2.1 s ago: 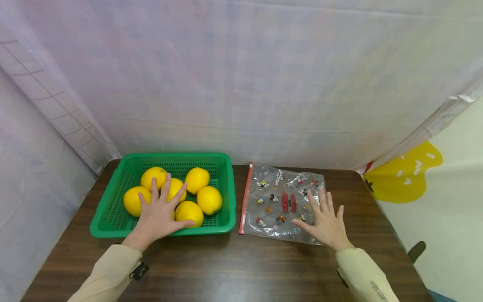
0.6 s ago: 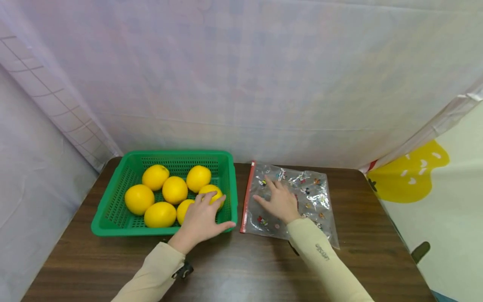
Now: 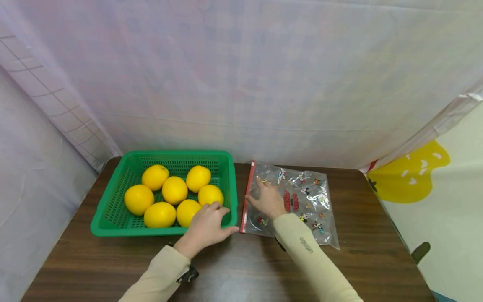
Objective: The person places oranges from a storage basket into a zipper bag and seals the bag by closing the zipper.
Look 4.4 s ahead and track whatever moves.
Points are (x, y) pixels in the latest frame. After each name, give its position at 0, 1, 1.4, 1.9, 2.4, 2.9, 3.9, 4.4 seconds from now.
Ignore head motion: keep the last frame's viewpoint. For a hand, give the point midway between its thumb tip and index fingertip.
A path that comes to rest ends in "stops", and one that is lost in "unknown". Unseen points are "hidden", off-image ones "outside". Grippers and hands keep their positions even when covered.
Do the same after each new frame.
right hand: (257, 185) (251, 202) (251, 205) (252, 208) (256, 202) (266, 199) (279, 200) (282, 201)

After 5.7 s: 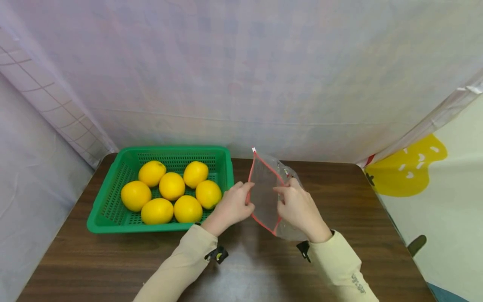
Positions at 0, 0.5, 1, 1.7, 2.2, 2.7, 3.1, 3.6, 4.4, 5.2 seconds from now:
clear zipper bag with red seal: (275, 196) (280, 198) (286, 204) (284, 205) (284, 203) (286, 204) (284, 204) (288, 203) stops
left hand: (259, 192) (255, 194) (258, 195) (255, 197) (260, 198) (249, 196) (218, 194) (204, 197) (206, 205) (206, 206)
right hand: (283, 194) (301, 201) (316, 208) (308, 195) (301, 188) (296, 188) stops

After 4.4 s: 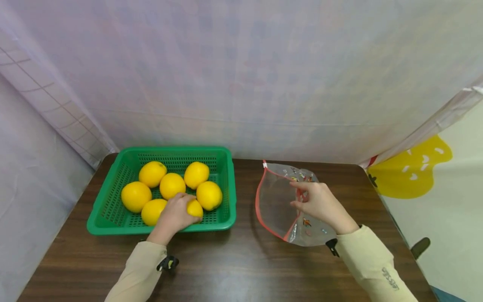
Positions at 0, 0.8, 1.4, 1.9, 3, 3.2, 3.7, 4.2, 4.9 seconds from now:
orange: (189, 211) (189, 211) (190, 211) (191, 211) (203, 200) (212, 197) (241, 200) (258, 205) (261, 208)
left hand: (207, 206) (206, 208) (206, 206) (206, 204) (213, 192) (221, 189) (245, 189) (262, 194) (268, 197)

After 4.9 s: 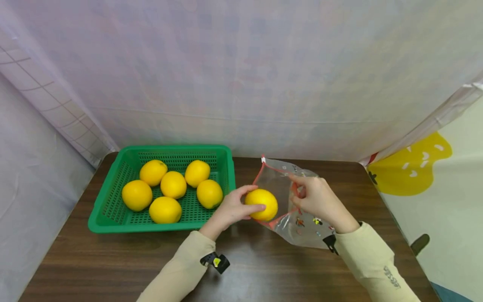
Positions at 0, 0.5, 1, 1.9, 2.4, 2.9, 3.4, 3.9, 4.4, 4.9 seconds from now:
orange: (261, 206) (306, 197) stops
left hand: (268, 195) (261, 195) (228, 188) (180, 194) (178, 199) (180, 203) (181, 204) (182, 206) (182, 204) (182, 200)
right hand: (295, 185) (309, 176) (318, 174) (320, 176) (319, 177) stops

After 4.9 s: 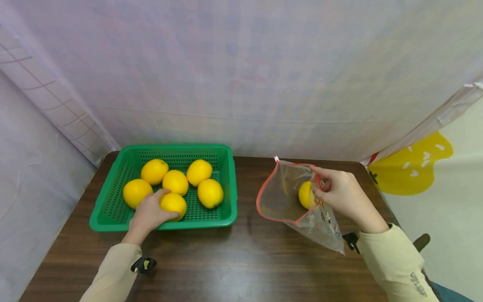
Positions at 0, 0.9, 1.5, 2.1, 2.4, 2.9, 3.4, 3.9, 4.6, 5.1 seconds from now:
orange: (172, 206) (171, 196) (207, 190) (249, 200) (265, 208) (269, 208) (306, 213) (320, 220) stops
left hand: (183, 200) (181, 191) (213, 183) (254, 192) (269, 198) (275, 198) (271, 200) (245, 192) (220, 177) (226, 181)
right hand: (316, 177) (316, 177) (316, 177) (314, 178) (313, 177) (310, 177) (312, 172) (324, 166) (328, 168) (327, 170)

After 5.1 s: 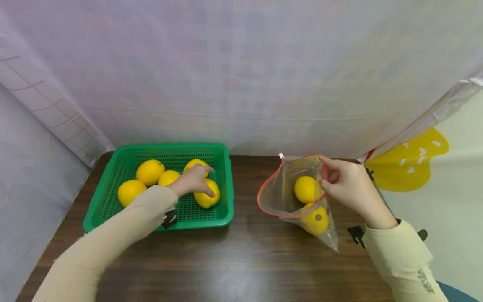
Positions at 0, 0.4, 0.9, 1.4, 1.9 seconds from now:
left hand: (222, 181) (224, 186) (224, 189) stops

